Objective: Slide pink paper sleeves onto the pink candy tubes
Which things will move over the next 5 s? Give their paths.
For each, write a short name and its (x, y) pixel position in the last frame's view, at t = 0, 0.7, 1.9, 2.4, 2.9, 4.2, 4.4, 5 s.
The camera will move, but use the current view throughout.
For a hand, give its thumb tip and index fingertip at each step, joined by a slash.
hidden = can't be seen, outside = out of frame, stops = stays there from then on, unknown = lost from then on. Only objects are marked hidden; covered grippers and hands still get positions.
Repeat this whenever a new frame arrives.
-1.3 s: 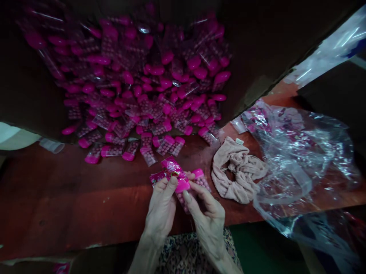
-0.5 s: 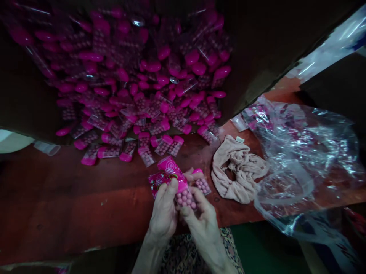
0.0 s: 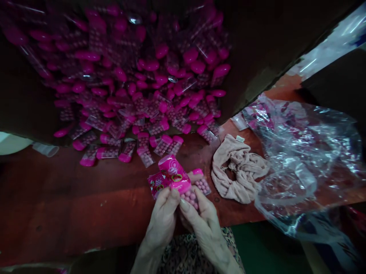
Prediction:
pink-capped candy tube: (186, 195) (184, 194) (177, 190) (179, 190) (178, 188) hidden hidden hidden
pink printed sleeve: (157, 183) (157, 183) (157, 183) (157, 183) (157, 183) (156, 186) (155, 184) (151, 189)
left hand: (179, 185)/(194, 181) (175, 183)/(191, 178) (175, 179)/(185, 174) (169, 180)/(182, 173) (174, 177)/(185, 178) (57, 271)/(60, 257) (113, 230)/(115, 220) (148, 191)/(146, 187)
right hand: (181, 199)/(175, 193) (178, 200)/(172, 197) (182, 196)/(171, 198) (183, 195)/(173, 198) (177, 196)/(170, 192) (157, 182)/(161, 177) (157, 182)/(160, 186) (154, 194)/(154, 188)

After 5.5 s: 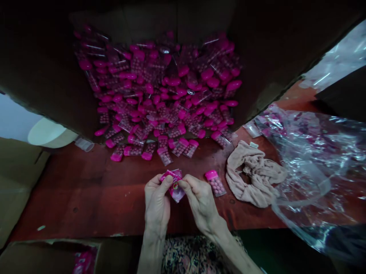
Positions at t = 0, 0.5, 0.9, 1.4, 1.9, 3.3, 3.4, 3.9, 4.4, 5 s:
pink-capped candy tube: (215, 183) (215, 183) (211, 182) (203, 182) (204, 183) (204, 180) (206, 180) (200, 178) (195, 176) (194, 181)
pink printed sleeve: (172, 180) (173, 176) (173, 172) (180, 168) (184, 168) (193, 158) (198, 159) (194, 161) (186, 162) (189, 166)
left hand: (172, 175)/(170, 177) (170, 169)/(167, 171) (165, 162)/(165, 167) (173, 161)/(176, 164) (179, 161)/(180, 165) (200, 165)/(203, 165) (203, 166)/(206, 165) (201, 170)/(199, 171) (192, 171)/(195, 174) (195, 176)/(197, 183)
right hand: (179, 180)/(178, 192) (197, 174)/(193, 172) (207, 183)/(209, 174) (198, 182)/(204, 169) (197, 183)/(203, 171) (200, 182)/(204, 167) (201, 182)/(206, 166) (201, 184)/(203, 165) (196, 184)/(199, 165) (192, 187)/(190, 172)

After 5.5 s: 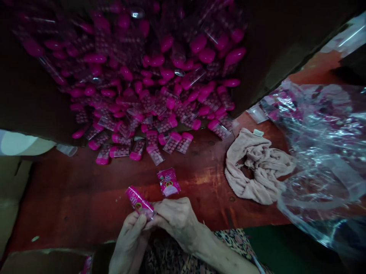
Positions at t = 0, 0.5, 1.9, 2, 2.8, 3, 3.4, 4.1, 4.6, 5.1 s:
pink-capped candy tube: (185, 142) (185, 142) (185, 142) (185, 142) (189, 144) (189, 162) (176, 187) (180, 181) (182, 179) (183, 179)
pink printed sleeve: (169, 182) (169, 182) (165, 182) (164, 183) (147, 175) (149, 175) (157, 174) (156, 165) (167, 156) (174, 156)
right hand: (148, 218)/(153, 221) (241, 181)/(241, 183) (175, 184)/(174, 197) (173, 185)/(174, 201) (185, 149)/(193, 136) (186, 165)/(188, 153) (175, 197)/(175, 173) (182, 194)/(184, 169) (183, 189)/(185, 165) (185, 188)/(185, 165)

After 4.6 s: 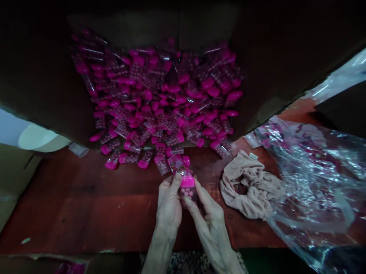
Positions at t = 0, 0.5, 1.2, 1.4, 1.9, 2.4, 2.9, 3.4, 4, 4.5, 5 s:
pink-capped candy tube: (188, 190) (190, 189) (190, 188) (189, 193) (185, 193) (184, 193) (180, 192) (180, 191) (177, 188) (170, 197) hidden
pink printed sleeve: (178, 166) (183, 167) (184, 170) (182, 174) (180, 176) (177, 175) (173, 176) (173, 173) (171, 179) (162, 188) hidden
left hand: (181, 171)/(184, 174) (183, 175)/(187, 178) (191, 181)/(197, 182) (188, 185)/(197, 187) (189, 187)/(198, 189) (184, 185)/(194, 185) (183, 184)/(190, 186) (168, 179)/(184, 179) (175, 184)/(185, 181) (160, 194)/(172, 192) (117, 220)/(117, 209)
right hand: (189, 198)/(192, 177) (191, 198)/(192, 177) (192, 200)/(187, 190) (190, 204)/(184, 193) (189, 203)/(183, 191) (189, 198)/(181, 193) (182, 199)/(177, 190) (181, 203)/(178, 188) (176, 199)/(172, 196) (170, 205)/(172, 208) (222, 187)/(224, 180)

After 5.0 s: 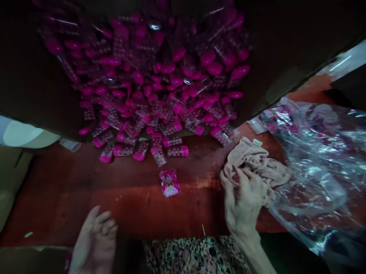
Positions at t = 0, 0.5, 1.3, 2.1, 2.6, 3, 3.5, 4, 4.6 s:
pink-capped candy tube: (178, 151) (178, 151) (178, 151) (179, 150) (189, 174) (182, 182) (189, 180) (193, 179) (195, 183)
pink printed sleeve: (169, 183) (174, 175) (170, 182) (151, 176) (157, 171) (168, 172) (171, 163) (177, 157) (181, 163)
left hand: (112, 215)/(113, 204) (161, 187)/(160, 182) (174, 177)/(172, 178) (145, 167)/(145, 170) (149, 162)/(150, 159) (157, 160)/(160, 162) (181, 165)/(180, 165) (185, 164)/(193, 166) (192, 172)/(199, 170)
right hand: (223, 177)/(225, 170) (177, 178)/(177, 181) (175, 186)/(174, 191) (173, 156)/(174, 150) (189, 181)/(185, 170) (186, 196)/(177, 187) (191, 189)/(190, 172) (196, 190)/(195, 171) (198, 192)/(197, 173)

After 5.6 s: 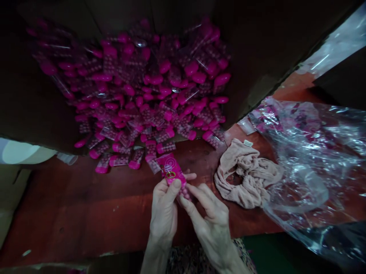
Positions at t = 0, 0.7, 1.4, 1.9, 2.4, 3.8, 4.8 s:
pink-capped candy tube: (181, 188) (181, 190) (177, 195) (178, 194) (181, 194) (179, 196) (173, 191)
pink printed sleeve: (172, 170) (173, 173) (163, 178) (166, 178) (172, 172) (169, 179) (162, 179)
left hand: (180, 178)/(187, 177) (178, 181)/(187, 178) (162, 185)/(182, 181) (167, 190)/(182, 183) (171, 190)/(181, 185) (178, 185)/(192, 187) (168, 182)/(181, 179)
right hand: (186, 197)/(182, 187) (182, 197)/(180, 189) (181, 201)/(177, 194) (181, 201)/(177, 195) (181, 196)/(179, 190) (180, 210)/(177, 190) (175, 200)/(168, 192)

